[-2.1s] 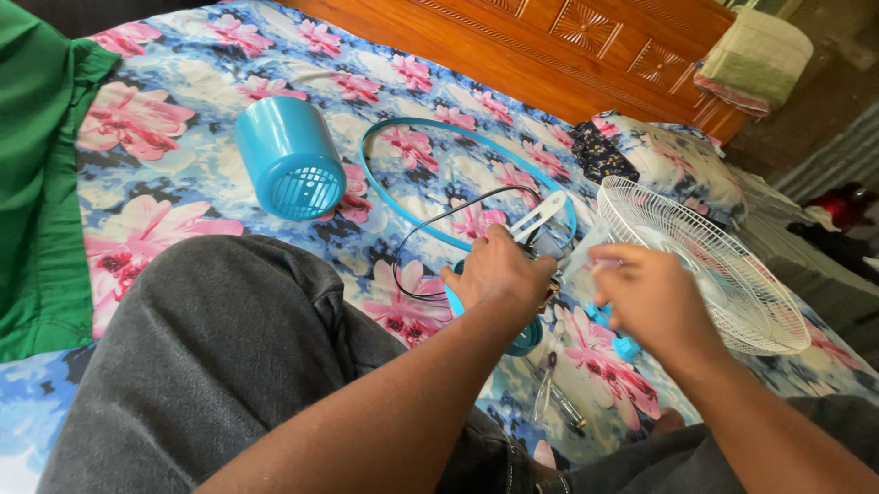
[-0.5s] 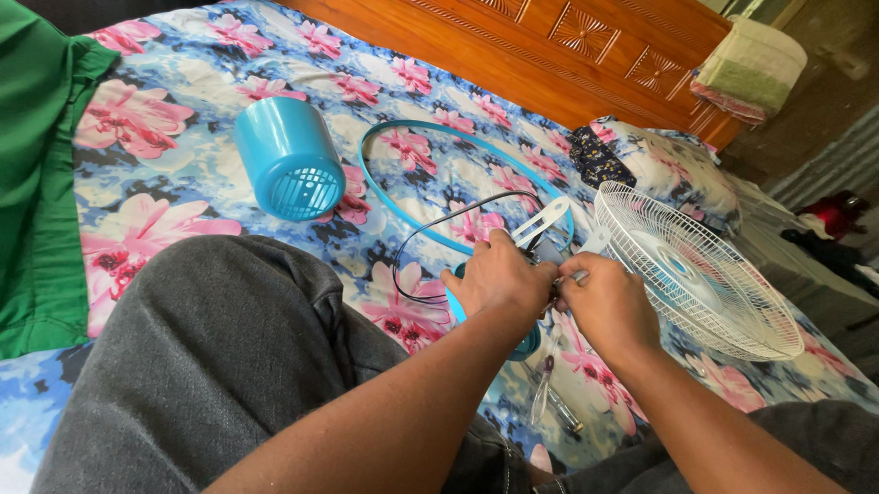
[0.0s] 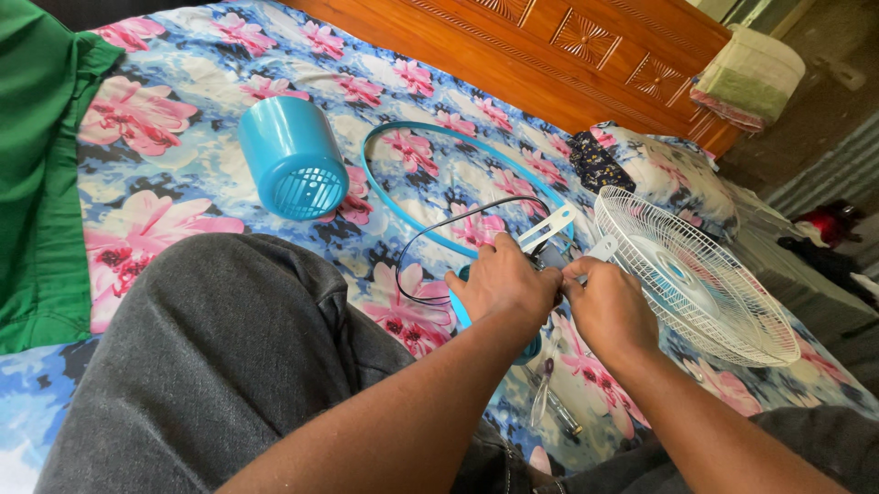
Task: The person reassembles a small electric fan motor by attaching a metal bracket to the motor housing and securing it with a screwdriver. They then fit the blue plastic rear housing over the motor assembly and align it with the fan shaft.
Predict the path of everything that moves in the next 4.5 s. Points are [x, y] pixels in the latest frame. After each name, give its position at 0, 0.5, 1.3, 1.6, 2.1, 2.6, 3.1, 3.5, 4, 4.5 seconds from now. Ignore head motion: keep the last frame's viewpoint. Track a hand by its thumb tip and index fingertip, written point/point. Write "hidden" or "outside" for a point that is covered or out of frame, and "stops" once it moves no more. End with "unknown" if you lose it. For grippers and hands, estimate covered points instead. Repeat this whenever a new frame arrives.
fan motor with metal bracket and blue cover: [526, 299] [526, 299] [527, 297] [525, 297] [519, 302] [544, 317] [524, 311] [513, 313] [507, 306] [502, 300]
left hand: [556, 277]/[506, 253] [555, 278]/[505, 254] [553, 277]/[507, 257] [553, 272]/[506, 255] [551, 272]/[518, 276] [578, 303]/[551, 299] [550, 281]/[535, 269] [539, 288]/[536, 271] [534, 282]/[531, 271] [526, 272]/[518, 260]
right hand: [561, 282]/[568, 279] [568, 283]/[569, 276] [568, 283]/[570, 273] [575, 283]/[567, 270] [626, 268]/[608, 267] [591, 321]/[575, 319] [589, 317]/[580, 317] [577, 316]/[571, 306] [582, 291]/[573, 290] [559, 265]/[550, 257]

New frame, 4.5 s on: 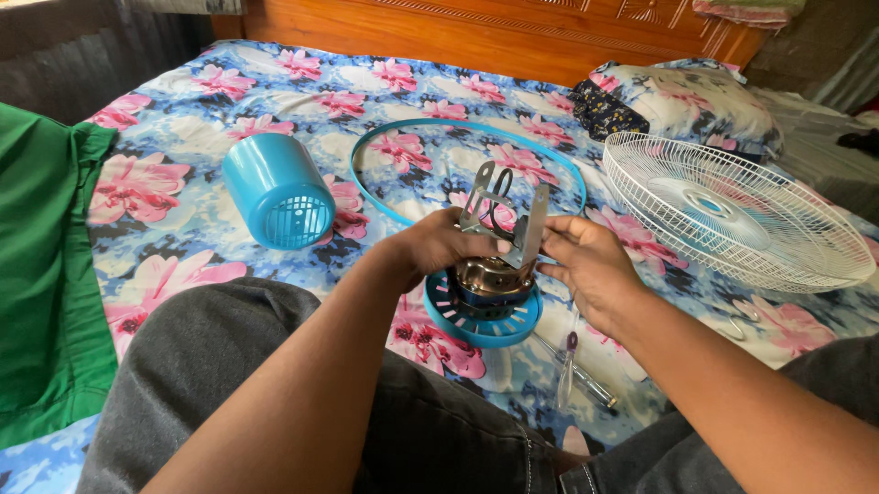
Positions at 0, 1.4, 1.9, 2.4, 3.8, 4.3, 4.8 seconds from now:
fan motor with metal bracket and blue cover: [490, 281] [505, 294] stops
left hand: [502, 249]/[500, 236] [516, 256]/[500, 234] [520, 259]/[505, 239] stops
right hand: [542, 233]/[533, 225] [542, 239]/[537, 226] [539, 243]/[530, 228] [534, 242]/[529, 231] [541, 244]/[529, 233] [541, 250]/[534, 234] [547, 251]/[537, 233]

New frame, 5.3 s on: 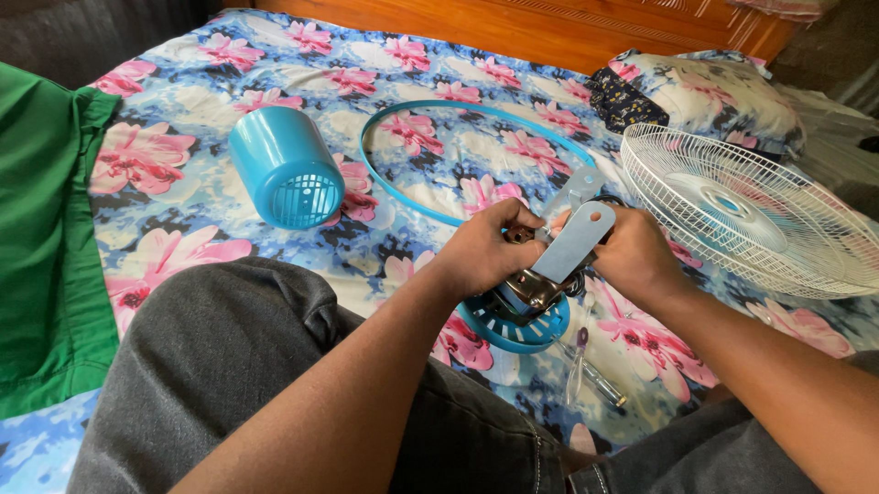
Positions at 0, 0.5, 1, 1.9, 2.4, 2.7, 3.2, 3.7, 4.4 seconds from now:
fan motor with metal bracket and blue cover: [526, 290] [523, 288] [524, 287] [498, 275] [511, 262] [527, 260] [499, 260] [517, 292] [513, 292]
left hand: [545, 256]/[534, 232] [541, 251]/[531, 231] [539, 249]/[528, 229] [499, 231]/[496, 225] [453, 186]/[474, 207] [523, 228]/[502, 216] [485, 216]/[479, 217] [511, 240]/[511, 226] [512, 234]/[523, 224]
right hand: [564, 239]/[562, 227] [573, 235]/[571, 238] [569, 234]/[559, 241] [544, 284]/[529, 240] [521, 286]/[548, 231] [511, 265]/[563, 244] [537, 338]/[514, 334] [542, 248]/[533, 237] [535, 248]/[528, 234]

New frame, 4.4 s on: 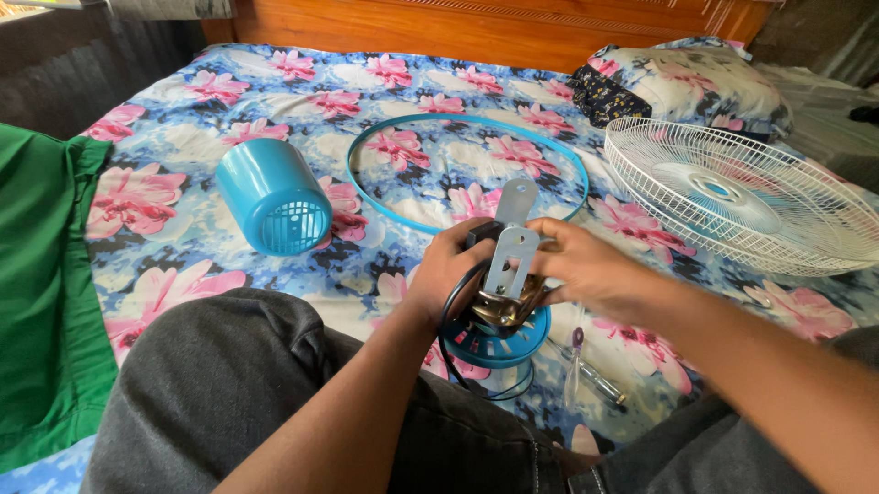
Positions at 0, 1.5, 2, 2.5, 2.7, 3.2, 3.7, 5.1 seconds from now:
fan motor with metal bracket and blue cover: [503, 302] [502, 298] [510, 298] [509, 301] [507, 302] [511, 302] [515, 301] [521, 301]
left hand: [494, 244]/[506, 233] [496, 235]/[500, 230] [507, 237]/[508, 232] [508, 241]/[508, 234] [510, 241]/[510, 235] [513, 243]/[511, 237] [518, 244]/[511, 237] [528, 241]/[518, 235]
right hand: [520, 256]/[513, 242] [557, 198]/[555, 195] [530, 239]/[518, 220] [533, 242]/[519, 226] [533, 242]/[521, 228] [531, 244]/[520, 231] [538, 248]/[532, 248] [538, 233]/[536, 240]

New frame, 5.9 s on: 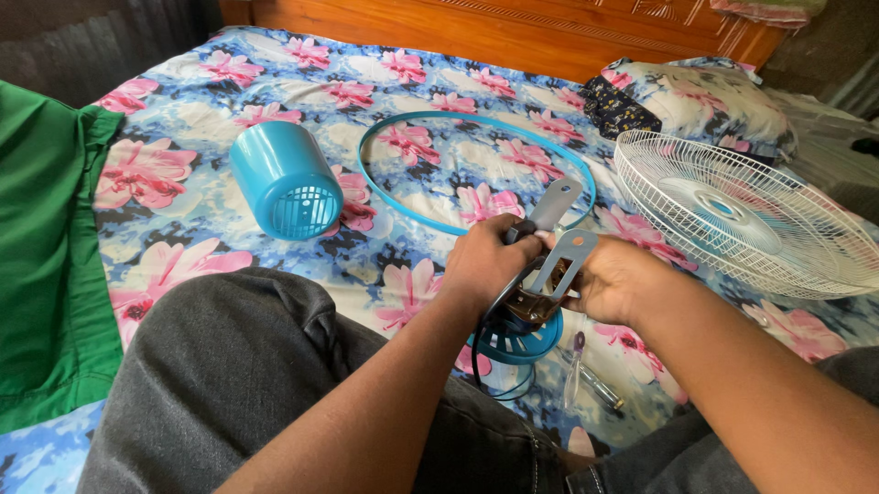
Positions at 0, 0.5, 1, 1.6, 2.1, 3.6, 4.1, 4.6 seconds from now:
clear-handled screwdriver: [596, 383] [596, 383] [596, 383] [695, 273] [601, 153] [559, 155] [564, 168] [561, 178]
left hand: [538, 244]/[527, 230] [528, 239]/[519, 225] [517, 228]/[509, 220] [519, 228]/[511, 222] [517, 228]/[510, 220] [520, 231]/[511, 224] stops
right hand: [548, 233]/[544, 240] [587, 284]/[583, 282] [591, 356]/[597, 362] [705, 255]/[702, 258] [615, 139]/[616, 143] [557, 166]/[575, 153] [564, 157]/[590, 148] [570, 169]/[583, 150]

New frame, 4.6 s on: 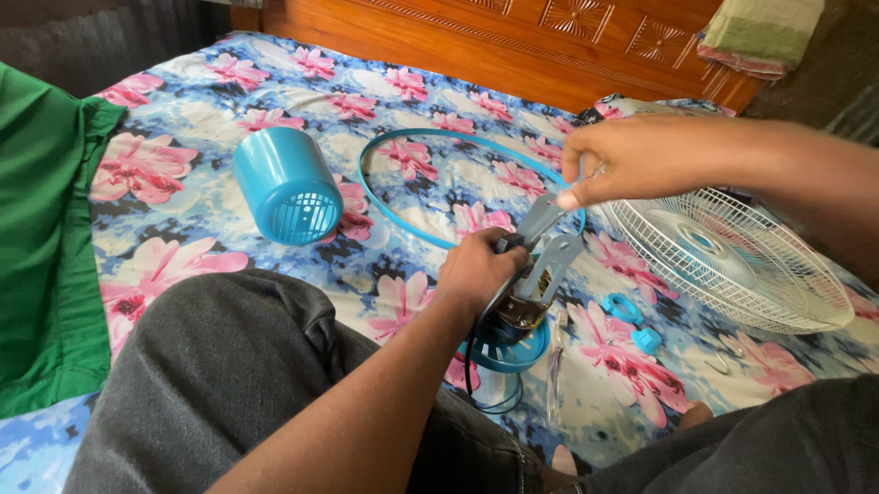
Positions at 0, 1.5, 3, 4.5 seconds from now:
clear-handled screwdriver: [566, 204] [573, 183] [554, 184] [555, 186]
right hand: [571, 196]/[584, 179] [572, 189]/[566, 176] [558, 184]/[559, 162] [544, 167]/[581, 156]

